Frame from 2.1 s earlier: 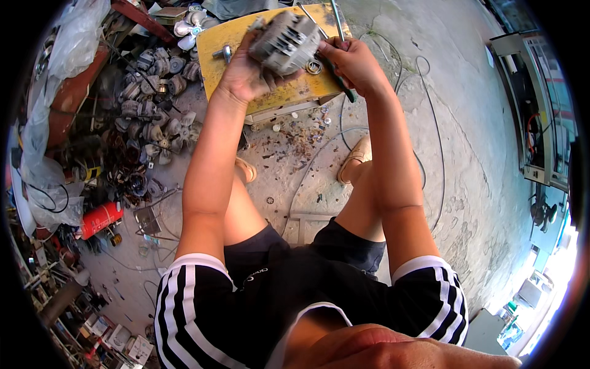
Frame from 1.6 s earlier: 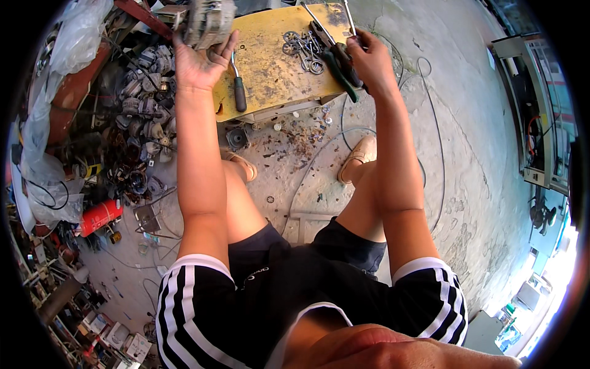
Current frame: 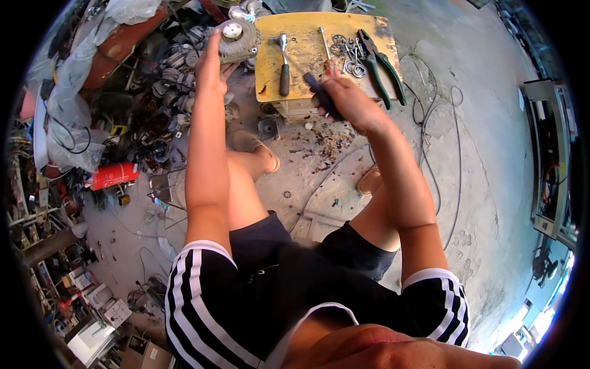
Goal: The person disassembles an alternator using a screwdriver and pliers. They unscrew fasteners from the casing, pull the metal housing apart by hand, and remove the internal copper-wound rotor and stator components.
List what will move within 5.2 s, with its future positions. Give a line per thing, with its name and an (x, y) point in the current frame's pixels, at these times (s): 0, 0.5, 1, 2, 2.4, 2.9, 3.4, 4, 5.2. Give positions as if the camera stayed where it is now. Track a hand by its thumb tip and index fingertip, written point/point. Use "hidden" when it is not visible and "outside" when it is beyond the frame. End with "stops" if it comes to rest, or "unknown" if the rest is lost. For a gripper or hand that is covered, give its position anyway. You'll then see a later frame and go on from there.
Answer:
metal motor end cover with rotor: (236, 39) (256, 59) (257, 67) (267, 65) (270, 64) (277, 62) (275, 55) (278, 62) (311, 129)
dark-handled long screwdriver: (313, 83) (333, 85) (331, 88) (310, 105) (306, 98) (314, 98) (311, 82) (341, 88) (365, 49)
left hand: (217, 31)/(224, 36) (244, 46)/(238, 48) (260, 47)/(244, 44) (286, 86)/(252, 50) (288, 85)/(262, 48) (293, 83)/(261, 44) (288, 73)/(258, 42) (296, 75)/(263, 52) (296, 123)/(311, 111)
right hand: (323, 76)/(316, 89) (327, 93)/(326, 99) (341, 113)/(339, 85) (326, 132)/(325, 105) (322, 121)/(316, 98) (317, 119)/(314, 97) (316, 107)/(312, 88) (342, 107)/(342, 95) (333, 145)/(319, 127)

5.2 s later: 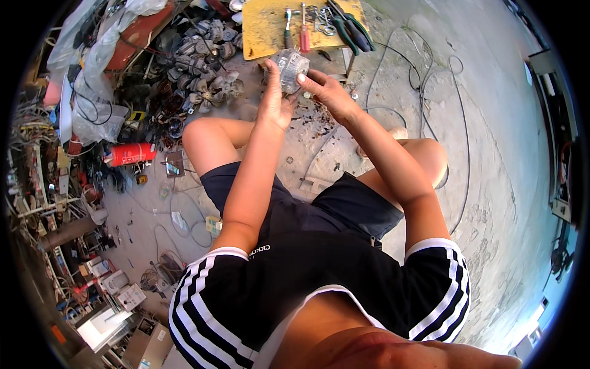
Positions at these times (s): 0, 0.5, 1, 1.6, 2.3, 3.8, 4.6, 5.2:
metal motor end cover with rotor: (283, 70) (316, 70) (300, 84) (302, 81) (317, 35) (323, 17) (323, 17) (320, 6)
copper-wound stator: (292, 71) (325, 73) (310, 83) (312, 81) (327, 35) (332, 18) (334, 18) (342, 15)
square metal motor end cover with bearing seat: (301, 72) (333, 74) (320, 80) (323, 79) (337, 34) (343, 16) (344, 16) (353, 14)
left hand: (263, 60)/(288, 63) (315, 72)/(314, 72) (308, 99)/(296, 70) (311, 101)/(298, 67) (320, 44)/(323, 32) (324, 28)/(327, 13) (325, 27)/(326, 12) (323, 19)/(322, 7)
right hand: (297, 76)/(295, 73) (328, 71)/(320, 71) (314, 95)/(309, 73) (314, 94)/(311, 63) (322, 32)/(327, 27) (324, 19)/(336, 5) (326, 18)/(338, 3) (340, 9)/(344, 7)

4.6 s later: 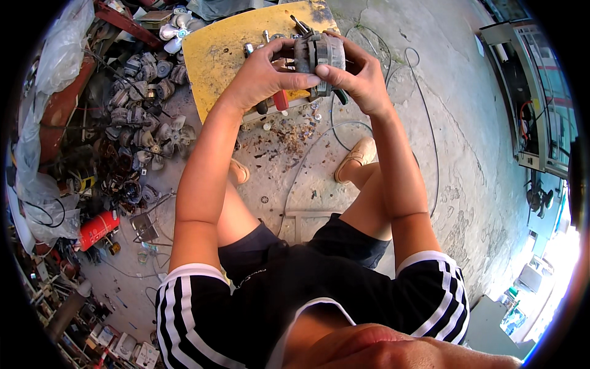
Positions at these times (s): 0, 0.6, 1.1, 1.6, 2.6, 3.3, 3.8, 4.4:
metal motor end cover with rotor: (307, 61) (298, 42) (284, 30) (292, 36) (281, 30) (222, 29) (218, 49) (213, 50)
copper-wound stator: (322, 63) (328, 53) (331, 42) (351, 25) (351, 16) (366, 24) (355, 39) (350, 49)
square metal motor end cover with bearing seat: (336, 59) (344, 52) (343, 50) (356, 40) (357, 30) (369, 41) (359, 61) (352, 71)
left hand: (315, 83)/(304, 48) (310, 67)/(297, 39) (300, 51)/(269, 21) (299, 56)/(282, 15) (293, 50)/(272, 10) (183, 25)/(221, 14) (198, 34)/(222, 42) (200, 35)/(199, 33)
right hand: (319, 71)/(322, 36) (331, 51)/(325, 37) (351, 32)/(334, 33) (373, 23)/(351, 16) (372, 16)/(355, 11) (397, 24)/(367, 17) (392, 31)/(340, 23) (385, 31)/(326, 28)

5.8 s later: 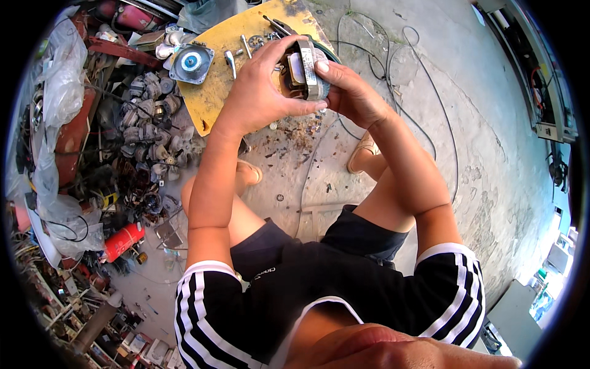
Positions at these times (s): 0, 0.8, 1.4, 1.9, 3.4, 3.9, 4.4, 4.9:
copper-wound stator: (302, 70) (283, 178) (268, 191) (262, 188) (248, 152) (251, 154) (249, 158) (262, 149)
square metal motor end cover with bearing seat: (320, 74) (296, 168) (294, 177) (297, 162) (286, 133) (289, 128) (293, 129) (313, 87)
left hand: (315, 105)/(305, 38) (305, 193)/(272, 149) (298, 201)/(254, 164) (289, 205)/(254, 157) (220, 157)/(235, 135) (246, 153)/(249, 138) (236, 164)/(244, 140) (262, 153)/(269, 140)
right hand: (321, 60)/(295, 64) (294, 183)/(272, 165) (290, 182)/(271, 173) (297, 148)/(276, 156) (288, 135)/(278, 117) (298, 118)/(283, 104) (293, 115)/(280, 119) (318, 73)/(307, 83)

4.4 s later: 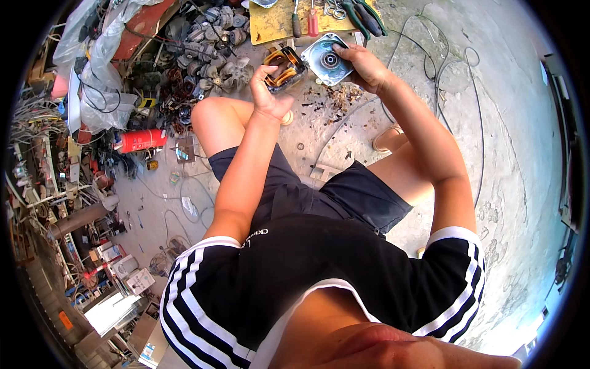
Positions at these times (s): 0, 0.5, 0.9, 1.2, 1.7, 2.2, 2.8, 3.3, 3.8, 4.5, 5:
copper-wound stator: (284, 67) (299, 71) (236, 33) (201, 104) (182, 109) hidden hidden hidden hidden hidden hidden
square metal motor end cover with bearing seat: (329, 59) (355, 33) (354, 39) (358, 67) (354, 83) (346, 74) (315, 58) (308, 70) (301, 55) outside outside
dark-handled long screwdriver: (363, 14) (363, 14) (363, 14) (363, 14) (363, 14) (363, 14) (363, 14) (363, 14) (358, 5) outside outside
left hand: (272, 65)/(286, 54) (297, 72)/(308, 68) (231, 31)/(239, 29) (201, 105)/(203, 100) (170, 111)/(184, 107) (239, 140)/(246, 146) (236, 52)/(244, 45) (285, 49)/(326, 58) (284, 35)/(314, 46) outside outside
right hand: (331, 45)/(321, 49) (361, 22)/(351, 29) (357, 26)/(349, 35) (358, 68)/(364, 59) (353, 84)/(358, 82) (344, 75)/(346, 68) (323, 50)/(317, 49) (314, 46)/(316, 45) (361, 16)/(374, 14) outside outside

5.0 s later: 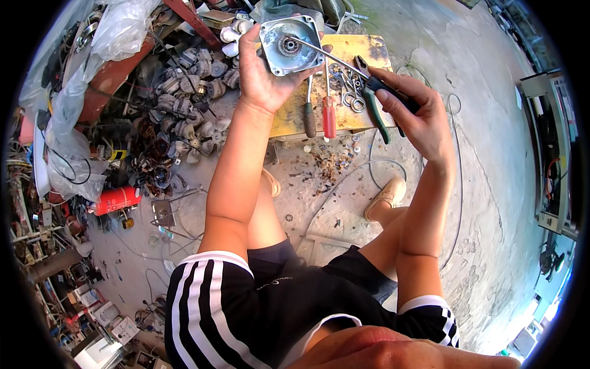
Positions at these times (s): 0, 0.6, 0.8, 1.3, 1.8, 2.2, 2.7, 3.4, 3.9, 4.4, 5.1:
square metal motor end cover with bearing seat: (291, 44) (294, 47) (296, 48) (282, 50) (279, 47) (282, 51) (287, 48) (299, 57) (282, 52) (291, 55) (291, 52)
dark-handled long screwdriver: (372, 82) (373, 85) (371, 86) (335, 94) (341, 99) (337, 106) (323, 113) (319, 108) (345, 105) (350, 105) (324, 117)
left hand: (252, 24)/(301, 18) (258, 24)/(303, 20) (269, 27)/(304, 22) (265, 24)/(290, 24) (253, 22)/(288, 20) (261, 24)/(291, 23) (266, 26)/(287, 23) (271, 34)/(303, 35) (252, 30)/(292, 28) (274, 32)/(298, 28) (273, 33)/(291, 29)
right hand: (379, 94)/(373, 71) (387, 98)/(378, 74) (384, 101)/(377, 78) (347, 117)/(336, 95) (351, 115)/(340, 90) (344, 121)/(338, 94) (324, 121)/(316, 102) (323, 113)/(314, 98) (349, 111)/(338, 88) (353, 115)/(343, 92) (331, 119)/(317, 102)

